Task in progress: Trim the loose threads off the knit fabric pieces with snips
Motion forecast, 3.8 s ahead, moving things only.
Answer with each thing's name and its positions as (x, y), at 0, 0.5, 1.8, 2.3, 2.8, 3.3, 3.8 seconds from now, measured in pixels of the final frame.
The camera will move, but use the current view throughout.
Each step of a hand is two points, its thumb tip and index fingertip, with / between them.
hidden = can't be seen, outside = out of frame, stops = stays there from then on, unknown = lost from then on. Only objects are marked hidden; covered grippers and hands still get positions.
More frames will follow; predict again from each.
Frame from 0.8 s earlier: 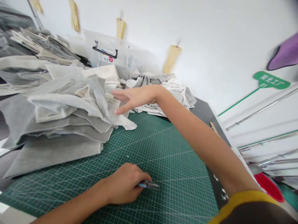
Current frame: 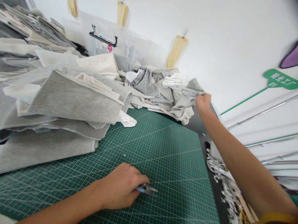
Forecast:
grey knit fabric piece: (190, 95) (139, 20) (49, 98) stops
light grey fabric piece with pale trim: hidden hidden (184, 44) (90, 91) stops
dark heather-grey and white fabric piece: (142, 82) (142, 82) (142, 82) (142, 82) (140, 81) (174, 70) (148, 116)
left hand: (137, 188)/(148, 189) (137, 188)/(149, 189) (138, 187)/(150, 187) (136, 191)/(148, 189) (146, 193)/(144, 188) (137, 193)/(142, 190) (136, 189)/(147, 188)
right hand: (193, 87)/(196, 84) (130, 4)/outside (189, 45)/(184, 44) (141, 82)/(135, 61) (142, 92)/(145, 81) (187, 54)/(180, 55) (162, 96)/(154, 88)

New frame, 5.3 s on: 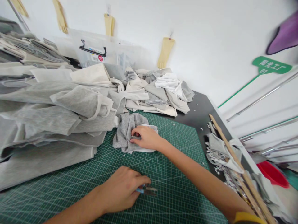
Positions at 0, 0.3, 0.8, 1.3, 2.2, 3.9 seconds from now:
left hand: (137, 188)/(151, 186) (138, 188)/(150, 186) (136, 190)/(148, 187) (136, 192)/(150, 186) (138, 193)/(145, 189) (137, 193)/(147, 187)
right hand: (131, 140)/(132, 138) (133, 132)/(137, 135) (219, 153)/(216, 150) (232, 167)/(226, 164) (141, 122)/(140, 120) (221, 163)/(215, 157)

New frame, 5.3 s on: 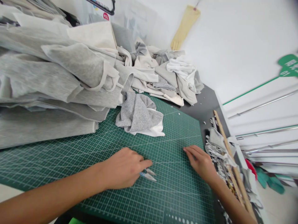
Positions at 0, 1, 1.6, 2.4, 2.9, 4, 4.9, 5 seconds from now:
dark heather-grey and white fabric piece: (138, 114) (138, 114) (138, 114) (138, 114) (138, 114) (138, 114) (127, 121) (128, 122)
left hand: (137, 170)/(151, 165) (136, 169)/(150, 165) (136, 170)/(151, 166) (134, 170)/(151, 166) (136, 171)/(150, 167) (137, 171)/(150, 168) (144, 172)/(153, 163) (147, 173)/(154, 162)
right hand: (186, 151)/(183, 150) (203, 169)/(209, 154) (178, 136)/(182, 125) (161, 107)/(163, 101) (194, 130)/(193, 125) (196, 121)/(194, 119) (127, 130)/(122, 129) (124, 132)/(120, 128)

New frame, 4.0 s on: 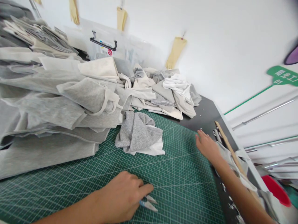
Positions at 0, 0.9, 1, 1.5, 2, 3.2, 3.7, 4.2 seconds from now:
dark heather-grey and white fabric piece: (139, 134) (126, 141) (126, 141) (128, 145) stops
left hand: (137, 198)/(150, 193) (145, 199)/(154, 187) (147, 199)/(154, 186) (134, 200)/(150, 191) (127, 197)/(151, 190) (131, 195)/(152, 191) stops
right hand: (197, 135)/(195, 132) (125, 150)/(121, 150) (122, 153)/(118, 149) (143, 130)/(142, 124) (155, 126)/(153, 128) (188, 129)/(189, 124) (198, 133)/(200, 128) unknown

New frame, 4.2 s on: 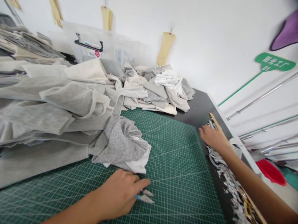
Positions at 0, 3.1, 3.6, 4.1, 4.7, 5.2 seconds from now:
white knit fabric piece: (168, 79) (166, 78) (151, 94) (113, 131) (113, 131) (117, 136)

